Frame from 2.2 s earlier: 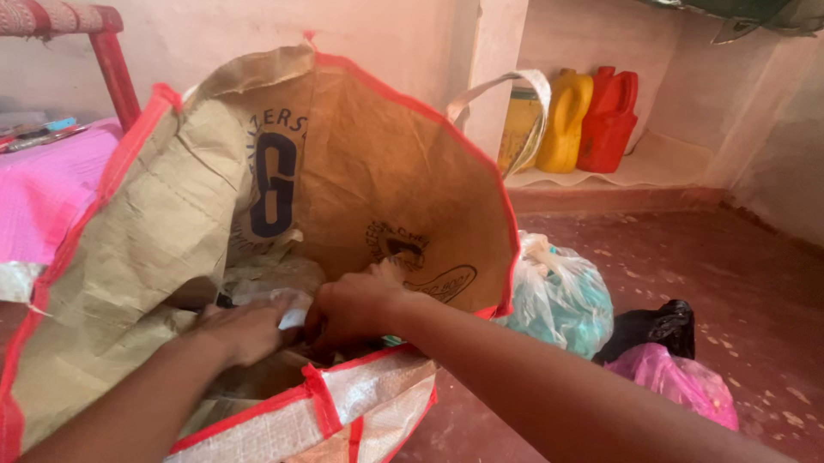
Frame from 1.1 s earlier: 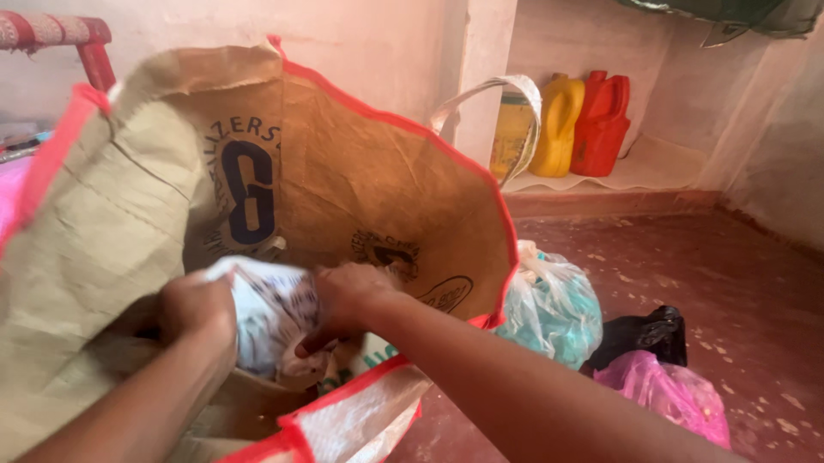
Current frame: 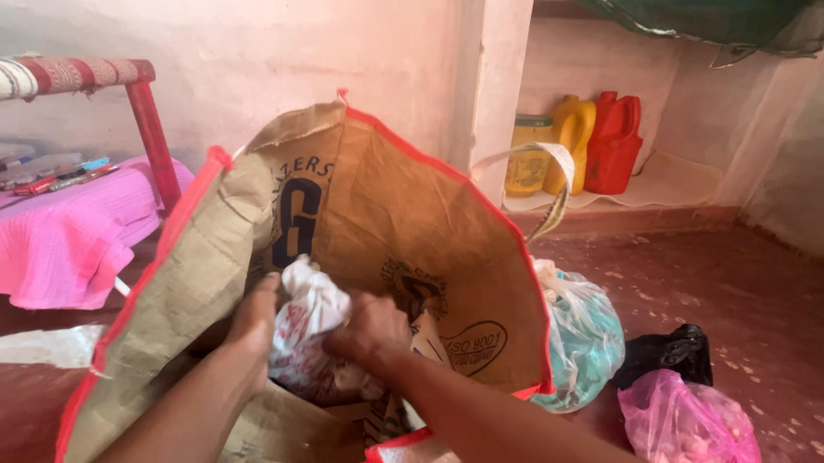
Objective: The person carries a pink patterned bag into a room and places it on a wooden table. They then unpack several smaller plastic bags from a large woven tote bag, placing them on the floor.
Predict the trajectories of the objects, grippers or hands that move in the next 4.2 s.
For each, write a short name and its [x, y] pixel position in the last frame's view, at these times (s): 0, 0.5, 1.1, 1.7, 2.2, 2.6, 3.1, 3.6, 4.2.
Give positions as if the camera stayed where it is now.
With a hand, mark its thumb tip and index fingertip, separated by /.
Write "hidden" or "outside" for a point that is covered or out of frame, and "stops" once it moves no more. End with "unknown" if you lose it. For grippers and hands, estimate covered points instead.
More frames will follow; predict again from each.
large woven tote bag with red trim: [315, 296] [315, 296] [315, 296] [315, 296] [315, 296] [315, 296] [315, 296] [315, 296] [257, 291]
white plastic bag with red and blue print: [309, 332] [260, 268] [285, 176] [530, 189] [554, 434] outside [474, 432] [524, 392] [524, 392]
left hand: [272, 280]/[298, 297] [150, 255]/[258, 267] [201, 154]/[292, 161] [391, 148]/[433, 164] [476, 341]/[502, 357] [437, 385]/[469, 414] [410, 366]/[429, 377] [433, 257]/[400, 246] [345, 404]/[339, 370]
right hand: [331, 339]/[346, 316] [299, 232]/[316, 231] [321, 54]/[311, 99] [544, 40]/[533, 88] [546, 308]/[544, 337] [488, 363]/[491, 370] [505, 433]/[493, 398] [485, 326]/[474, 297] [402, 277]/[362, 216]

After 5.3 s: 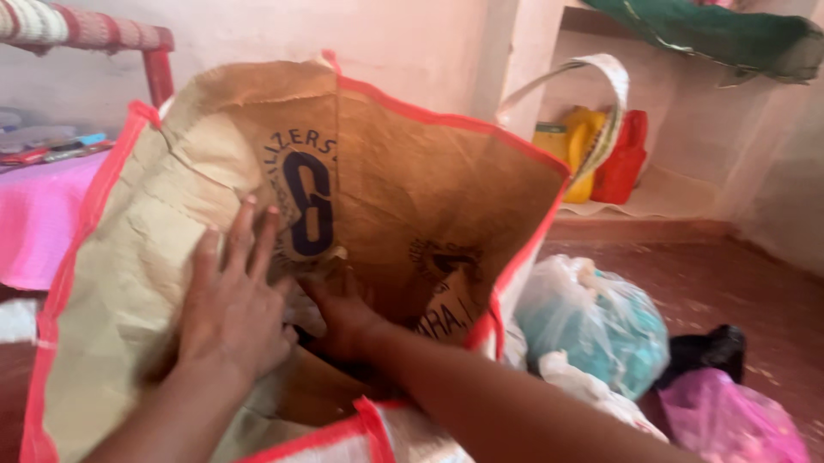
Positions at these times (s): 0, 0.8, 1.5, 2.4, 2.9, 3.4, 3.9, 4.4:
large woven tote bag with red trim: [303, 264] [326, 271] [454, 436] stops
black plastic bag: [306, 340] [318, 335] [553, 159] [547, 382] [581, 409] outside [689, 447] [717, 445]
small white knotted plastic bag: [303, 306] [336, 262] [666, 240] outside outside outside stops
left hand: [289, 334]/[280, 282] [326, 291]/[322, 248] [516, 80]/[539, 150] [507, 345]/[476, 359] [534, 367]/[527, 382] [748, 418]/[737, 410] [633, 405]/[615, 395] [610, 384]/[589, 377]
right hand: [296, 343]/[300, 276] [319, 309]/[322, 277] [582, 186]/[561, 196] outside/[694, 446] outside [715, 375]/[657, 394] [675, 418]/[664, 379] [713, 438]/[693, 409]

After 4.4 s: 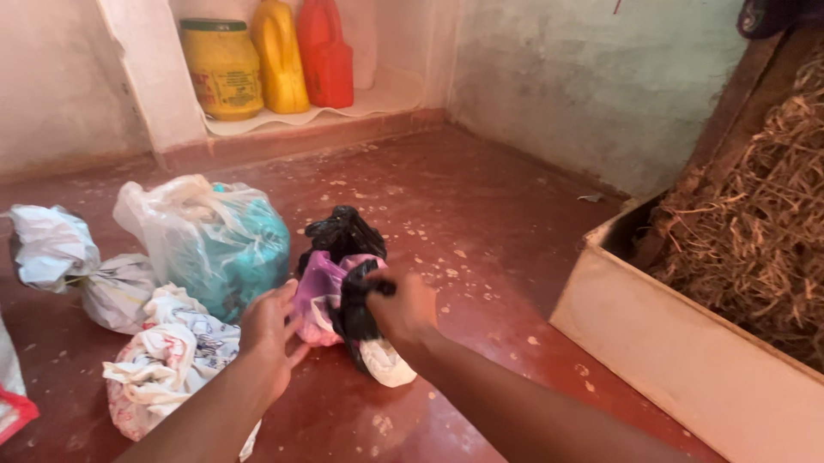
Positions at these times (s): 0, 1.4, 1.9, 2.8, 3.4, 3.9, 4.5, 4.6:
large woven tote bag with red trim: [13, 392] outside outside stops
black plastic bag: [360, 306] [348, 320] stops
left hand: [290, 284]/[291, 283] outside outside outside outside outside outside outside/[61, 166]
right hand: [377, 301]/[371, 283] outside outside outside outside outside outside outside

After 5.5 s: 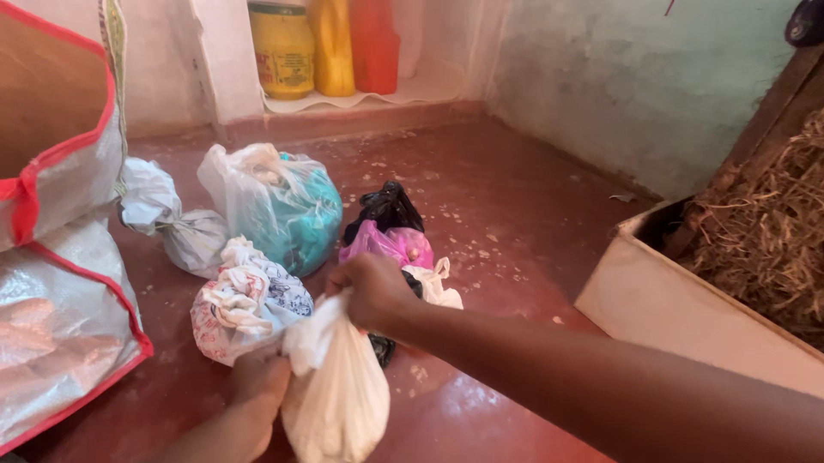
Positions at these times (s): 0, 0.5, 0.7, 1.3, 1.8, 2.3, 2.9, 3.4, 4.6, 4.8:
large woven tote bag with red trim: [58, 225] [58, 225] [58, 225] [58, 225] outside outside [3, 216] outside [30, 184] [38, 191]
cream plastic bag of grain: [335, 392] [356, 371] [363, 374] [395, 320] stops
yellowish knotted plastic bag: hidden hidden hidden hidden outside outside outside hidden [53, 224] [56, 226]
crumpled khaki sheet: hidden hidden hidden hidden outside [15, 260] [63, 251] outside outside outside
left hand: [288, 359]/[297, 357] [324, 329]/[320, 339] [327, 341]/[321, 343] outside [51, 288]/[54, 276] [13, 275]/outside [101, 305]/[89, 291] outside [45, 248]/[2, 219] [62, 275]/[15, 203]
right hand: [354, 304]/[331, 301] [382, 291]/[368, 290] [375, 305]/[349, 305] [293, 105]/[248, 76] outside [71, 264]/[74, 255] [98, 285]/[88, 262] [75, 255]/[49, 197] [28, 317]/[42, 307] [64, 315]/[65, 299]

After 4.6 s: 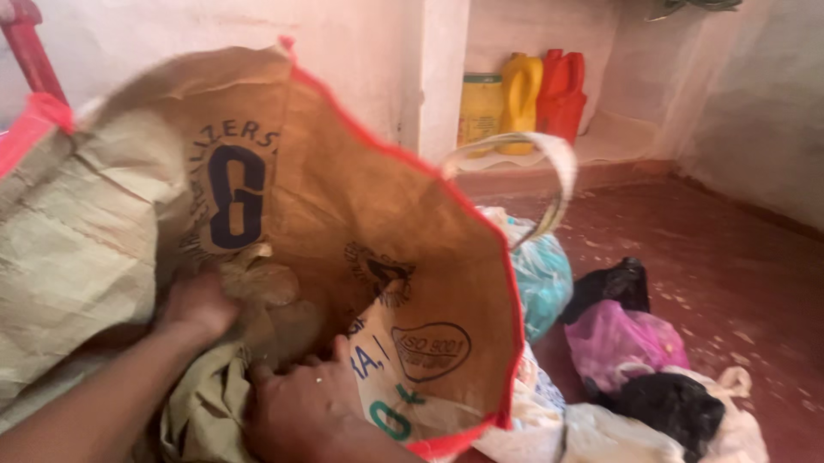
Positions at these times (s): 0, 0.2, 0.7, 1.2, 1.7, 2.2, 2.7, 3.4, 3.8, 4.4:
large woven tote bag with red trim: [270, 264] [266, 262] [293, 267] [269, 270] [236, 267] stops
yellowish knotted plastic bag: [261, 283] [263, 284] [264, 280] [278, 307] [285, 230] [444, 212] [552, 405] [615, 453] outside outside
crumpled khaki sheet: [212, 405] [227, 389] [239, 376] [221, 382] [165, 407] [165, 407] [165, 407] hidden hidden hidden
left hand: [248, 301]/[220, 270] [257, 326]/[231, 256] [279, 308]/[207, 265] [270, 294]/[239, 289] [265, 180]/[242, 173] [416, 155]/[428, 175] [561, 411]/[546, 399] [613, 424]/[609, 422] outside/[649, 460] [717, 395]/[732, 380]
right hand: [256, 404]/[259, 382] [273, 391]/[269, 366] [270, 388]/[262, 363] [275, 397]/[258, 362] [316, 313]/[292, 306] [534, 172]/[437, 213] [601, 411]/[596, 411] outside/[652, 451] outside [711, 403]/[686, 369]

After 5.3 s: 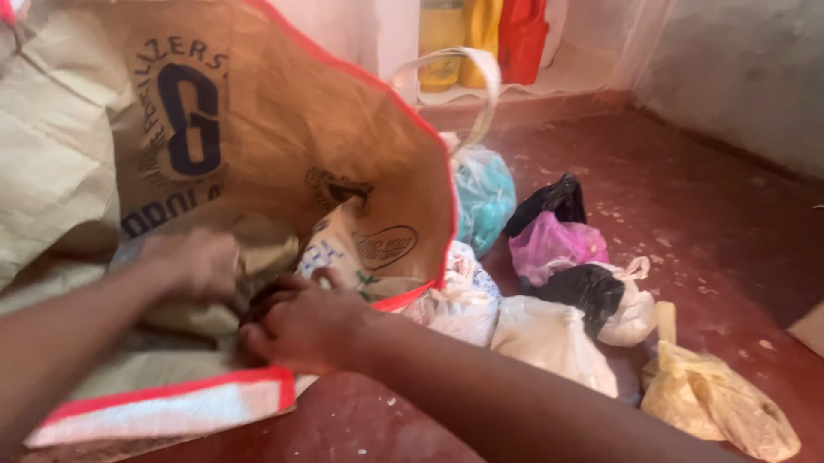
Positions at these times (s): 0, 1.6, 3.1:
large woven tote bag with red trim: [212, 219] [284, 202] [300, 225]
crumpled khaki sheet: [225, 277] [211, 228] [236, 261]
left hand: [239, 313]/[227, 293] [257, 291]/[259, 270] [310, 305]/[303, 295]
right hand: [242, 338]/[251, 322] [315, 358]/[324, 353] [322, 361]/[319, 351]

